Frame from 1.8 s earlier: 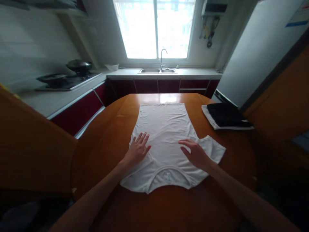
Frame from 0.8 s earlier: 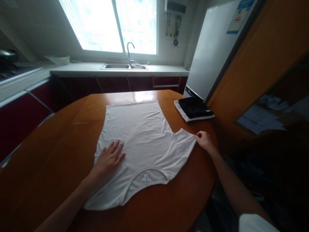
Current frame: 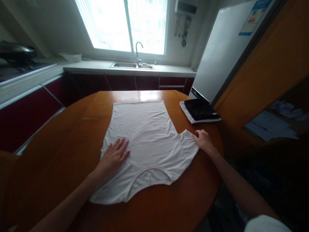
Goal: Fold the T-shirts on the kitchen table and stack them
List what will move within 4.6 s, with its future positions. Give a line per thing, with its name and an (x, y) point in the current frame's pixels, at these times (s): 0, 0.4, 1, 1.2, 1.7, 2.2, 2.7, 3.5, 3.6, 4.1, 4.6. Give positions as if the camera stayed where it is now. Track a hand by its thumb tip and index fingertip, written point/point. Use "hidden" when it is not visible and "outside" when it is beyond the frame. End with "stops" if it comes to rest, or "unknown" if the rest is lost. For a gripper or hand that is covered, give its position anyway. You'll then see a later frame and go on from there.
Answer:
left hand: (127, 152)/(128, 141) (127, 151)/(128, 141) (128, 152)/(129, 142) (128, 151)/(129, 142) (147, 154)/(152, 153) (165, 149)/(164, 150) (162, 140)/(161, 144) (174, 146)/(176, 135) (171, 144)/(172, 133) (119, 151)/(122, 141) (124, 156)/(122, 144)
right hand: (193, 135)/(194, 133) (193, 138)/(194, 138) (173, 133)/(171, 133) (175, 133)/(172, 132) (173, 128)/(173, 132) (173, 131)/(173, 132) (170, 133)/(172, 135) (173, 132)/(172, 133) (174, 131)/(172, 131) (165, 142)/(167, 132) (164, 145)/(165, 135)

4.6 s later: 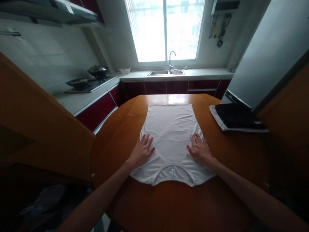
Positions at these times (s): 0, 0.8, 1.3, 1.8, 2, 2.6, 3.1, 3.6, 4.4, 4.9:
white T-shirt: (170, 140) (172, 141) (173, 143) (173, 149) (174, 153) (173, 140) (172, 135) stops
left hand: (154, 147)/(153, 137) (136, 178)/(144, 174) (136, 176)/(141, 178) (134, 183)/(136, 189) (133, 191)/(135, 195) (138, 150)/(139, 152) (147, 134)/(147, 135) (148, 129)/(148, 130) (161, 144)/(161, 134) (162, 143)/(161, 134)
right hand: (189, 145)/(191, 136) (209, 180)/(203, 172) (210, 176)/(207, 178) (218, 185)/(219, 192) (222, 190)/(222, 197) (212, 148)/(210, 149) (195, 131)/(194, 134) (197, 128)/(196, 130) (187, 141)/(186, 133) (189, 139)/(190, 131)

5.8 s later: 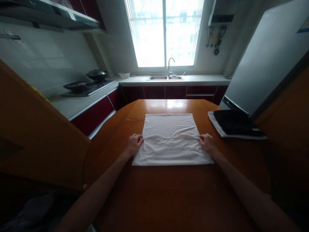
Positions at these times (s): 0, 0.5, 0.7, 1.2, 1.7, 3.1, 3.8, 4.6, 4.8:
white T-shirt: (171, 140) (171, 140) (171, 139) (171, 139) (171, 139) (174, 174) (169, 153) (170, 150) (170, 148)
left hand: (142, 139)/(142, 138) (145, 135)/(144, 136) (144, 133)/(143, 134) (160, 145)/(161, 137) (157, 146)/(158, 138) (117, 196)/(123, 194) (139, 138)/(139, 136) (142, 136)/(140, 136) (143, 134)/(141, 134)
right hand: (199, 138)/(199, 138) (195, 133)/(195, 135) (196, 131)/(196, 133) (184, 140)/(184, 133) (186, 142)/(184, 135) (240, 189)/(237, 190) (195, 133)/(195, 135) stops

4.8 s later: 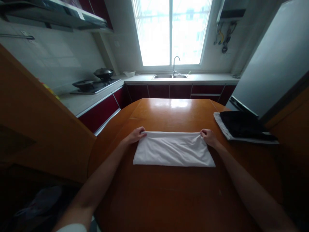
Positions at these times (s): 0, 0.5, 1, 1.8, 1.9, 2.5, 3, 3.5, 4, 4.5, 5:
white T-shirt: (174, 149) (174, 149) (174, 146) (175, 144) (175, 145) (171, 144) (170, 144) (182, 145) (183, 144) (190, 144) (192, 145)
left hand: (147, 134)/(145, 133) (148, 133)/(146, 133) (150, 130)/(150, 126) (161, 136)/(160, 129) (160, 136)/(159, 129) (149, 131)/(144, 130) (147, 141)/(144, 139) (173, 139)/(171, 130) (170, 135)/(171, 131) (180, 153)/(185, 145) (182, 140)/(186, 134)
right hand: (201, 133)/(199, 135) (201, 132)/(199, 135) (200, 128)/(198, 126) (194, 136)/(198, 130) (194, 136)/(198, 130) (198, 129)/(198, 125) (175, 140)/(171, 141) (176, 134)/(172, 136) (185, 133)/(184, 130) (201, 138)/(200, 131) (202, 135)/(203, 129)

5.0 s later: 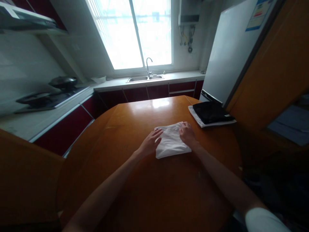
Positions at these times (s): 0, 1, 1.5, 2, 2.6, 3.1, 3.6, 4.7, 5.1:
white T-shirt: (172, 140) (172, 140) (172, 141) (170, 141) (178, 135) (207, 97) hidden (212, 110) (212, 110)
left hand: (162, 138)/(165, 131) (173, 150)/(176, 141) (159, 134)/(163, 135) (157, 132)/(161, 133) (156, 132)/(161, 134) (157, 131)/(160, 135) (157, 132)/(159, 136) (156, 130)/(159, 131) (152, 138)/(152, 129)
right hand: (180, 129)/(180, 123) (174, 133)/(176, 125) unknown

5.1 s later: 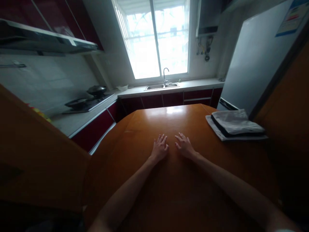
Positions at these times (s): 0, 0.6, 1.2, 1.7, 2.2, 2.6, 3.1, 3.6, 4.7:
white T-shirt: (234, 122) (234, 122) (234, 122) (236, 121) (180, 163) (190, 172) (185, 171) (173, 139) hidden
left hand: (168, 146)/(168, 137) (172, 149)/(172, 140) (171, 147)/(171, 140) (170, 146)/(171, 139) (169, 143)/(171, 142) (179, 149)/(182, 140) (183, 152)/(183, 154) unknown
right hand: (177, 143)/(176, 136) (175, 147)/(174, 140) (211, 119)/(209, 118) (228, 119)/(226, 120) (174, 165)/(171, 167) (178, 154)/(185, 162) (185, 146)/(188, 155) (204, 134)/(200, 141) (205, 136)/(204, 137)

